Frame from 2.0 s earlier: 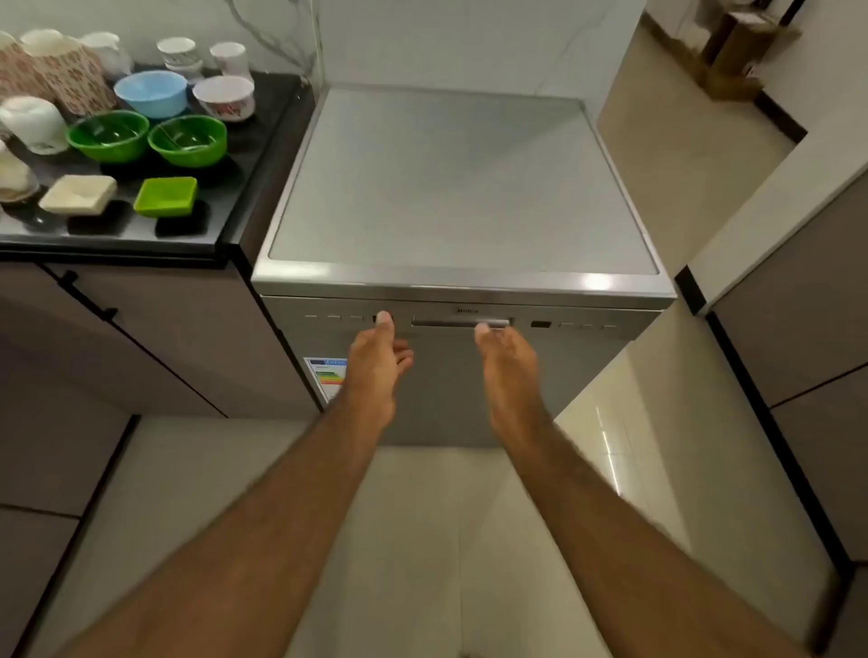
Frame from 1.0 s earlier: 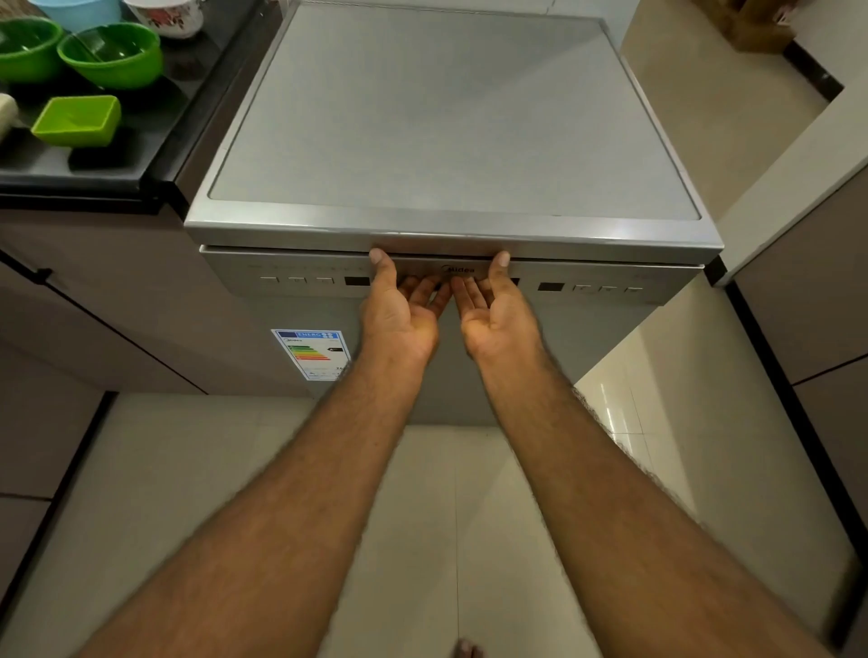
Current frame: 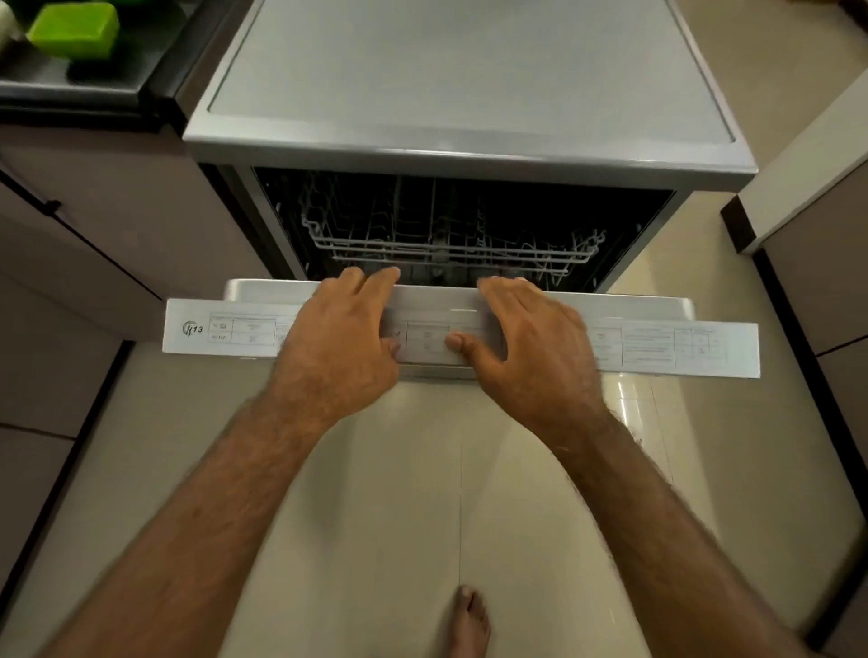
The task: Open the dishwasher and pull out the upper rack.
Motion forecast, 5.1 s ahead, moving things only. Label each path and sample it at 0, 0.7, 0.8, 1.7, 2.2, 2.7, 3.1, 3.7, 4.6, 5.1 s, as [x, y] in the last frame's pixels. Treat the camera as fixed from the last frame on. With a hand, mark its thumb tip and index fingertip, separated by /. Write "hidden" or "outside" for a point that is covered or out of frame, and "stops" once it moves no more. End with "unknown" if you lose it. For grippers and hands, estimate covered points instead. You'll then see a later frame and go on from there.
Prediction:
silver dishwasher door: [448, 339] [441, 474] [440, 486] [434, 495] [427, 485] stops
upper wire dishwasher rack: [448, 224] [448, 224] [448, 224] [448, 224] [448, 224] [448, 224] [448, 224] [448, 224] [444, 253] [443, 317]
left hand: [399, 341]/[391, 261] [373, 647]/[376, 554] outside/[373, 585] outside/[390, 615] [398, 637]/[390, 586] [402, 535]/[383, 482] [404, 453]/[378, 398] [422, 291]/[393, 236] [390, 319]/[381, 310] [374, 434]/[372, 442]
right hand: [455, 333]/[486, 283] [436, 630]/[462, 571] outside/[457, 602] outside/[439, 619] [428, 651]/[441, 594] [419, 536]/[439, 483] [425, 449]/[447, 395] [455, 298]/[468, 242] [467, 329]/[476, 313] [471, 450]/[485, 422]

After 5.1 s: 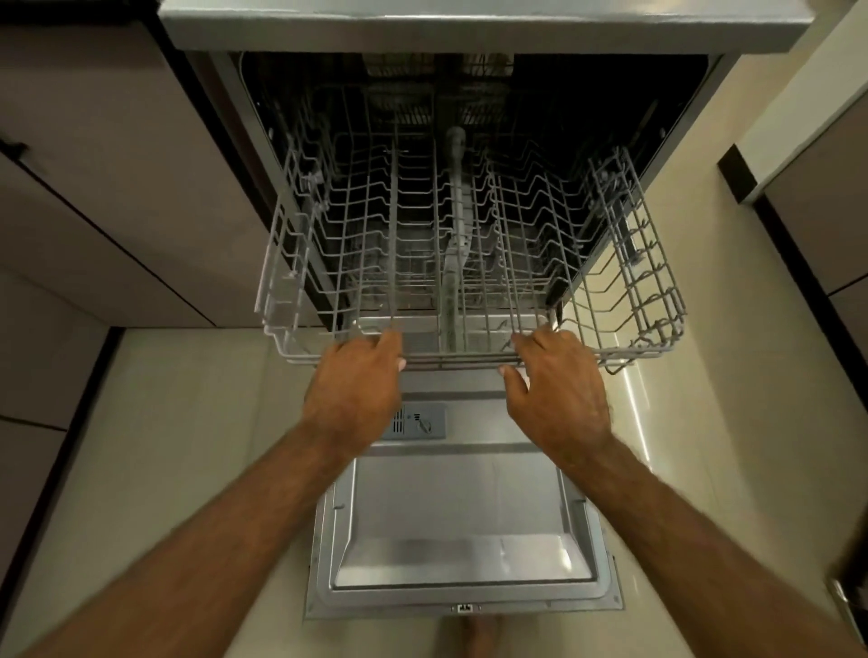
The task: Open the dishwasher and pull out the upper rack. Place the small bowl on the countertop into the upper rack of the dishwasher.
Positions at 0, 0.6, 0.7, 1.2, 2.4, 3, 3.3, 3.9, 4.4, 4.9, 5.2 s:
upper wire dishwasher rack: [458, 244] [467, 285] [467, 287] [467, 274] stops
small cream square bowl: hidden hidden hidden hidden outside outside outside outside outside outside [32, 32]
small lime square bowl: hidden hidden hidden hidden outside outside outside outside outside outside [203, 82]
left hand: [398, 359]/[396, 366] [388, 437]/[392, 454] [390, 443]/[393, 460] [404, 407]/[384, 357] unknown
right hand: [505, 370]/[517, 342] [515, 453]/[525, 421] [513, 460]/[526, 425] [489, 409]/[514, 382] unknown

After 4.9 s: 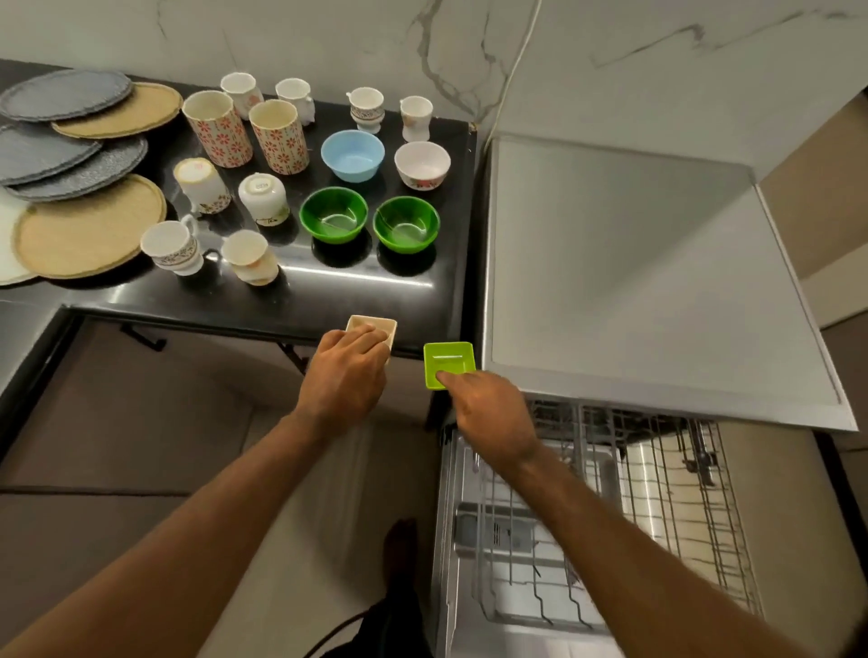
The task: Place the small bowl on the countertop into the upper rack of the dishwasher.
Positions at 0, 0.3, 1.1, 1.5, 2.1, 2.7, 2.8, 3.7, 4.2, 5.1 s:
small cream square bowl: [372, 335] [444, 432] [617, 511] [621, 511] [636, 529] [665, 532] [657, 529] hidden hidden hidden
small lime square bowl: [449, 365] [522, 461] [661, 567] [652, 573] [664, 573] stops
left hand: [378, 368]/[381, 365] [455, 472]/[460, 463] [620, 536]/[620, 528] [619, 532]/[621, 525] [628, 540]/[634, 535] [642, 527]/[644, 492] [640, 529]/[640, 492] [619, 502]/[617, 447] [587, 446]/[585, 395] [354, 262]/[341, 216]
right hand: [459, 394]/[443, 373] [543, 502]/[524, 476] [679, 584]/[693, 549] [677, 581]/[692, 559] [668, 562]/[681, 537] [673, 541]/[688, 523] [668, 535]/[685, 517] [654, 502]/[671, 481] [612, 429]/[620, 406] [398, 262]/[398, 227]

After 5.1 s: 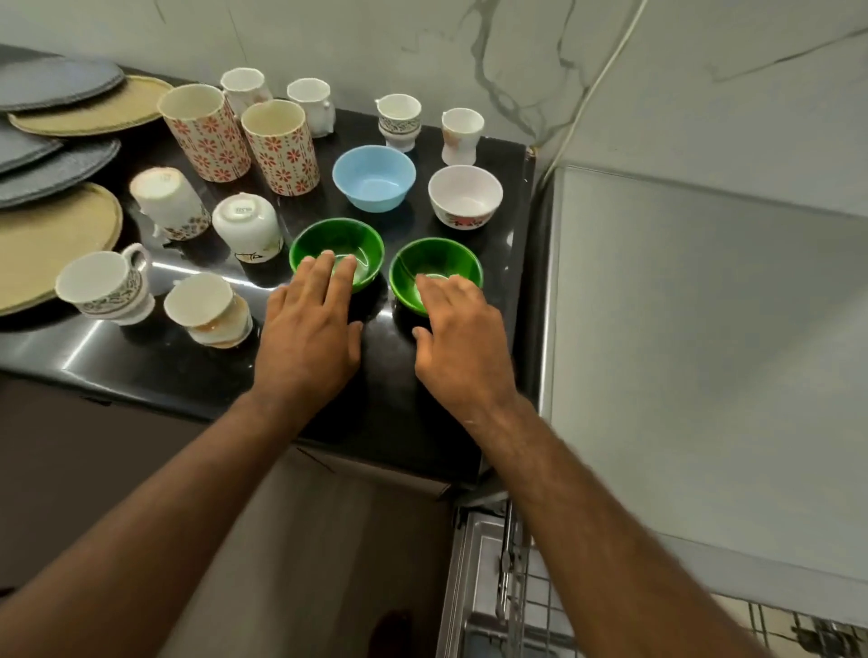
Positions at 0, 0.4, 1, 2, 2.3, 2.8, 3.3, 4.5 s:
round green bowl: [435, 273] [434, 276] [619, 406] outside outside outside outside outside
round green bowl: [336, 252] [337, 253] [486, 338] outside outside [692, 625] [686, 622] [749, 587]
left hand: [356, 324]/[343, 258] [338, 302]/[343, 296] [487, 412]/[495, 400] outside outside outside/[675, 647] outside/[670, 644] [701, 639]/[699, 581]
right hand: [418, 331]/[424, 281] [438, 328]/[424, 307] [604, 488]/[594, 456] outside outside [790, 657]/[804, 637] outside/[804, 637] [765, 613]/[783, 587]

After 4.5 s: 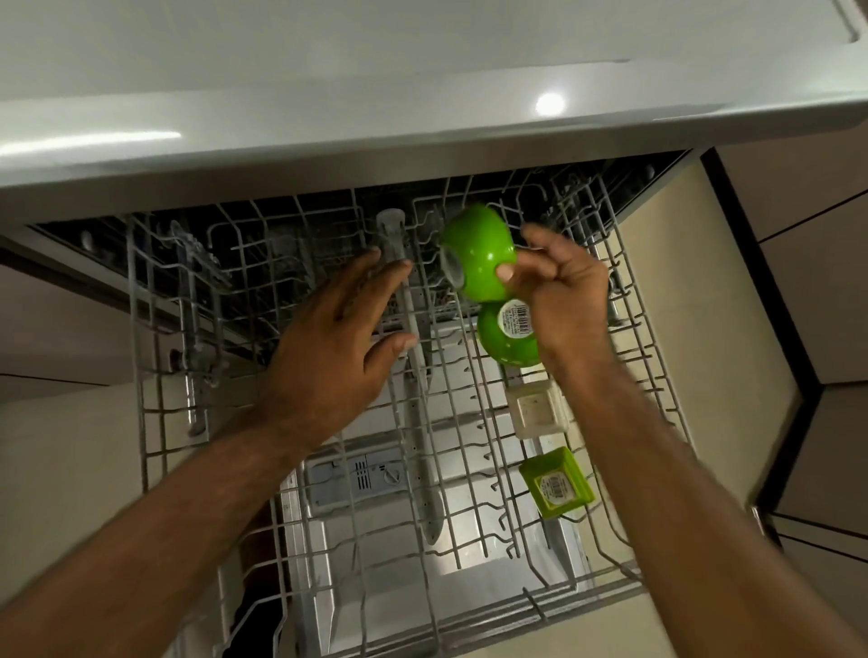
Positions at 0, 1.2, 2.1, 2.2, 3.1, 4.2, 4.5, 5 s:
round green bowl: [477, 252] [493, 234] stops
white bowl with red floral pattern: outside outside outside outside outside outside outside [299, 250]
left hand: [410, 332]/[396, 263] [389, 331]/[364, 267] outside outside unknown
right hand: [502, 276]/[516, 236] [518, 256]/[530, 218] [166, 136]/[151, 17] outside outside outside unknown

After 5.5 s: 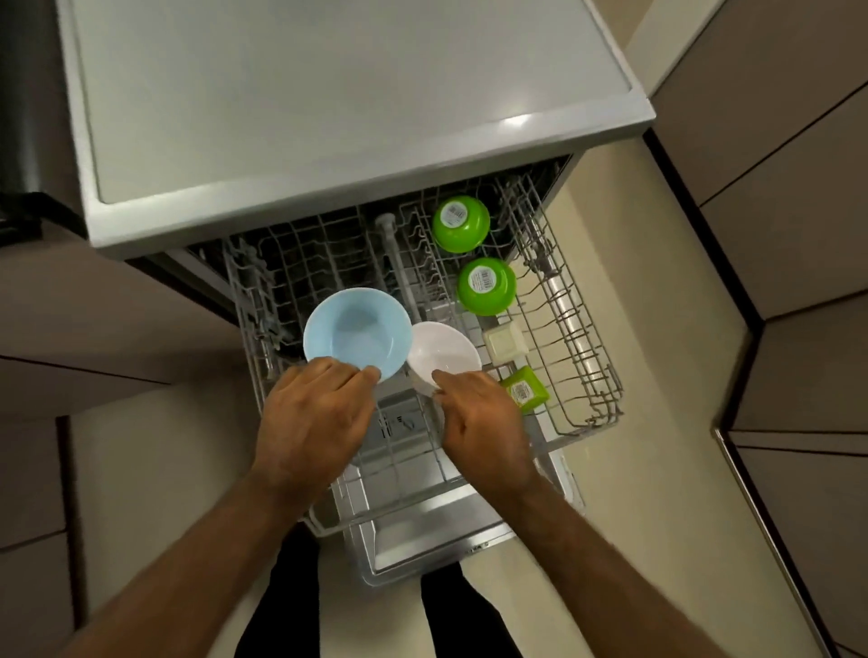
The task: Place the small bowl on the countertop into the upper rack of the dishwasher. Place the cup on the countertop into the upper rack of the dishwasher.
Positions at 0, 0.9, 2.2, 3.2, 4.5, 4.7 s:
light blue bowl: [357, 335] [360, 340] [404, 355] [430, 333] [339, 299] [339, 299]
white bowl with red floral pattern: [442, 357] [457, 397] hidden [453, 388] hidden hidden
left hand: [363, 389]/[371, 372] [364, 379]/[368, 368] [382, 372]/[384, 344] [379, 355]/[364, 308] outside outside
right hand: [447, 401]/[438, 375] [485, 383]/[498, 360] [436, 356]/[427, 333] [453, 318]/[466, 301] outside outside

